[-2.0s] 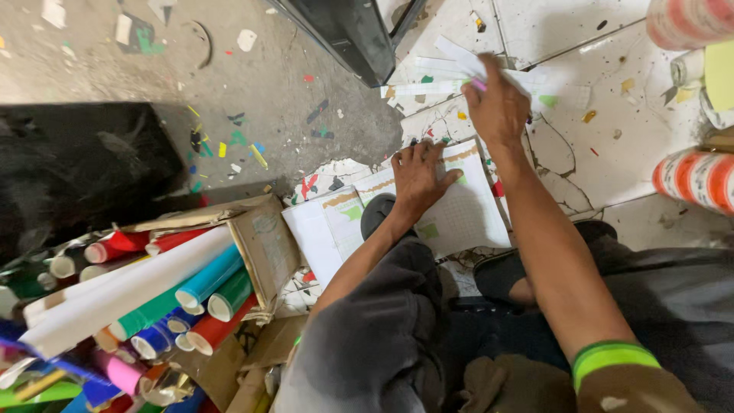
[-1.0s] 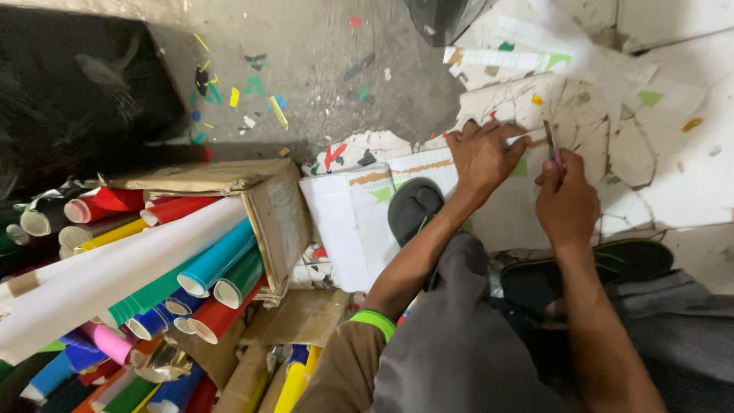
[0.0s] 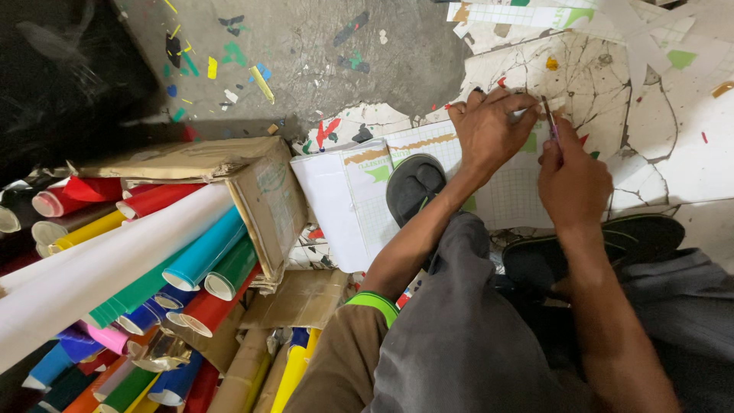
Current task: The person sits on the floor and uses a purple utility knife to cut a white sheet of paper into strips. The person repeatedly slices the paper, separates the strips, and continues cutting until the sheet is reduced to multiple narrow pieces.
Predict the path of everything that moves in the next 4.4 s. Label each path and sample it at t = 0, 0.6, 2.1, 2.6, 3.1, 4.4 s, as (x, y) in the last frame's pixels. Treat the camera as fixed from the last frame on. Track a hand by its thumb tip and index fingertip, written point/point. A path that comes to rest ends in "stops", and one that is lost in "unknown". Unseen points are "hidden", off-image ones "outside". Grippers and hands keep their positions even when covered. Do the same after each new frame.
purple utility knife: (553, 130) (552, 131) (556, 199) (554, 214) (554, 236) (665, 33)
left hand: (532, 114)/(532, 107) (537, 113)/(535, 109) (538, 121)/(532, 121) (533, 123)/(529, 121) (529, 125)/(524, 121) (553, 140)/(559, 128)
right hand: (549, 144)/(554, 117) (549, 144)/(555, 117) (551, 210)/(562, 186) (550, 225)/(557, 204) (554, 245)/(563, 221) (629, 59)/(674, 16)

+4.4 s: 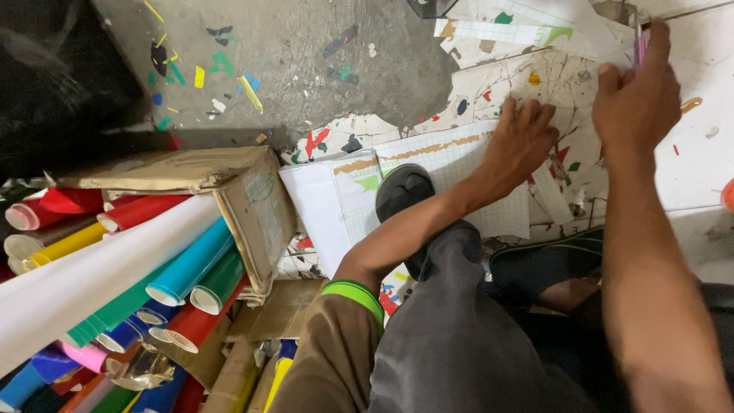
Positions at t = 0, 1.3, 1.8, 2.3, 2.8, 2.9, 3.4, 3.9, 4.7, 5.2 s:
purple utility knife: (640, 48) (616, 67) (602, 108) (655, 135) (567, 171) (564, 179) (620, 183) (527, 179) (533, 136) (664, 150)
white grid-backed paper sheet: (407, 197) (407, 197) (407, 197) (407, 197) (407, 197) (407, 197) (407, 197) (409, 204) (419, 147) (723, 106)
bunch of white paper strips: (568, 29) (586, 58) (579, 79) (627, 114) (544, 135) (528, 133) (431, 131) (289, 198) (322, 171) (584, 138)
left hand: (539, 150)/(545, 138) (483, 118)/(489, 111) (495, 130)/(493, 112) (490, 128)/(508, 137) (563, 141)/(582, 144) (544, 133)/(566, 132) (442, 128)/(448, 144) (331, 194)/(320, 205) (344, 183)/(316, 193) (588, 140)/(559, 109)
right hand: (608, 73)/(648, 33) (572, 93)/(614, 71) (563, 126)/(607, 107) (607, 140)/(606, 142) (537, 179)/(539, 181) (534, 185)/(538, 186) (590, 172)/(583, 181) (501, 186)/(519, 187) (514, 135)/(523, 138) (649, 129)/(642, 131)

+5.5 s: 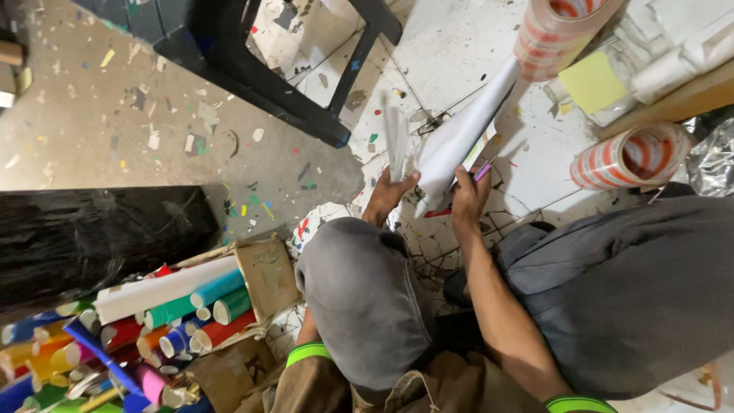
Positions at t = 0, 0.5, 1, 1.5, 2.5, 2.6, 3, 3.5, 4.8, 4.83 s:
purple utility knife: (482, 173) (496, 172) (481, 156) outside (593, 23) (591, 25) (493, 151) (517, 153) (456, 165) (458, 164)
white grid-backed paper sheet: (464, 135) (467, 124) (464, 120) outside hidden hidden hidden hidden hidden hidden
bunch of white paper strips: (396, 155) (417, 158) (322, 115) (247, 235) (367, 135) (372, 145) (428, 143) (443, 147) (411, 131) (410, 132)
left hand: (419, 176)/(407, 168) (421, 180)/(423, 173) (351, 138)/(353, 127) (251, 230)/(260, 179) (364, 142)/(386, 163) (373, 146)/(401, 157) (429, 158)/(433, 152) (452, 150)/(456, 169) (424, 147)/(425, 142) (424, 149)/(427, 141)
right hand: (461, 168)/(466, 169) (464, 158)/(501, 168) (468, 152)/(468, 158) outside outside outside (488, 119)/(477, 140) (493, 151)/(498, 147) (453, 170)/(460, 160) (452, 165)/(459, 155)

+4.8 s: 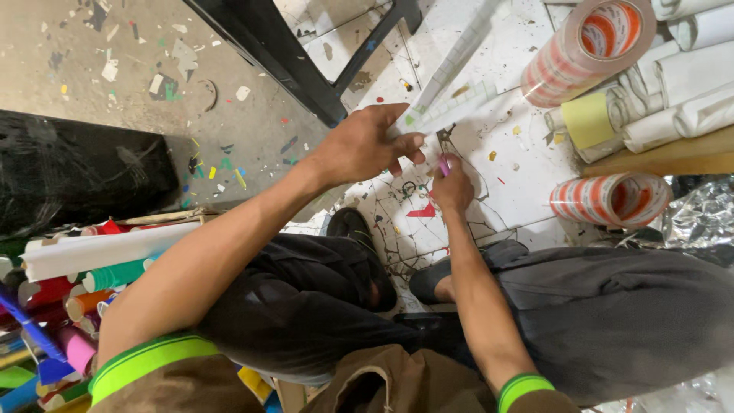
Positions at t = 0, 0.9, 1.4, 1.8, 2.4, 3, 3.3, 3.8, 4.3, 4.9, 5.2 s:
purple utility knife: (444, 168) (511, 157) (496, 161) (507, 166) (515, 166) (522, 169) (491, 160) (464, 169) (456, 168) (373, 191) (376, 198)
bunch of white paper strips: (413, 117) (430, 135) (425, 139) (421, 137) (421, 136) (420, 131) (418, 129) (418, 133) (416, 132) (340, 168) (345, 176)
left hand: (424, 138)/(427, 131) (440, 154)/(433, 160) (424, 157)/(436, 132) (428, 152)/(416, 141) (434, 144)/(422, 127) (444, 137)/(427, 130) (441, 132)/(427, 128) (441, 134)/(428, 127) (433, 132)/(429, 121) (356, 178)/(349, 173) (356, 185)/(353, 177)
right hand: (438, 168)/(446, 159) (472, 139)/(480, 143) (462, 145)/(463, 152) (476, 144)/(481, 157) (490, 145)/(499, 141) (493, 160)/(506, 148) (474, 172)/(483, 160) (448, 171)/(462, 147) (440, 167)/(452, 142) (371, 201)/(373, 183) (373, 204)/(375, 192)

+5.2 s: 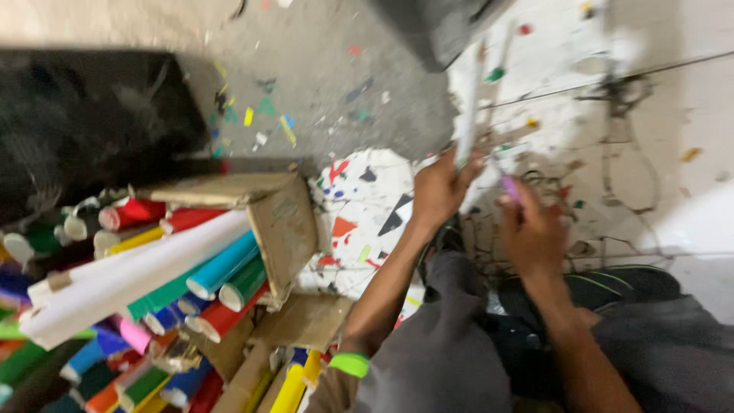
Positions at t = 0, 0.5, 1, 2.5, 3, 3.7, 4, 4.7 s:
purple utility knife: (510, 189) (545, 185) (573, 164) (513, 180) (505, 176) (502, 184) (508, 202) (559, 175)
bunch of white paper strips: (464, 147) (476, 159) (477, 160) (492, 164) (472, 158) (470, 163) (456, 155) (478, 168)
left hand: (481, 165)/(475, 147) (494, 171)/(489, 161) (498, 166)/(494, 159) (493, 166)/(491, 152) (489, 162)/(486, 156) (491, 168)/(489, 168) (478, 154)/(478, 154) (502, 182)/(502, 172)
right hand: (506, 198)/(510, 178) (528, 181)/(542, 171) (546, 162)/(543, 161) (508, 193)/(516, 168) (502, 189)/(511, 166) (502, 198)/(508, 179) (507, 212)/(513, 196) (531, 172)/(530, 178)

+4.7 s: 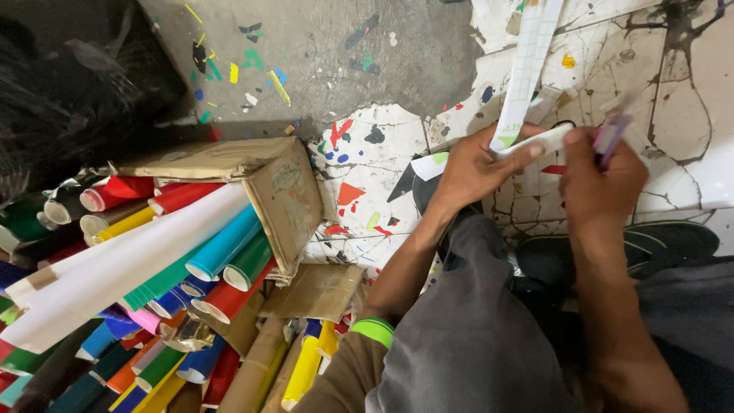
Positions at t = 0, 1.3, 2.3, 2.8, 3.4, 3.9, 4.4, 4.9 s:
purple utility knife: (610, 138) (555, 167) (545, 157) (543, 159) (596, 156) (646, 158) (589, 164) (559, 171)
bunch of white paper strips: (508, 132) (501, 126) (524, 157) (501, 137) (517, 135) (537, 139) (525, 129) (513, 119)
left hand: (539, 150)/(536, 135) (522, 136)/(518, 122) (520, 153)/(527, 137) (529, 141)/(523, 133) (550, 149)/(550, 136) (555, 170)/(550, 149) (545, 146)/(537, 128) (533, 135)/(525, 119)
right hand: (575, 135)/(571, 141) (548, 180)/(561, 163) (548, 176)/(558, 164) (542, 174)/(554, 153) (570, 161)/(574, 158) (606, 153)/(596, 166) (582, 177)/(599, 154) (555, 184)/(565, 160)

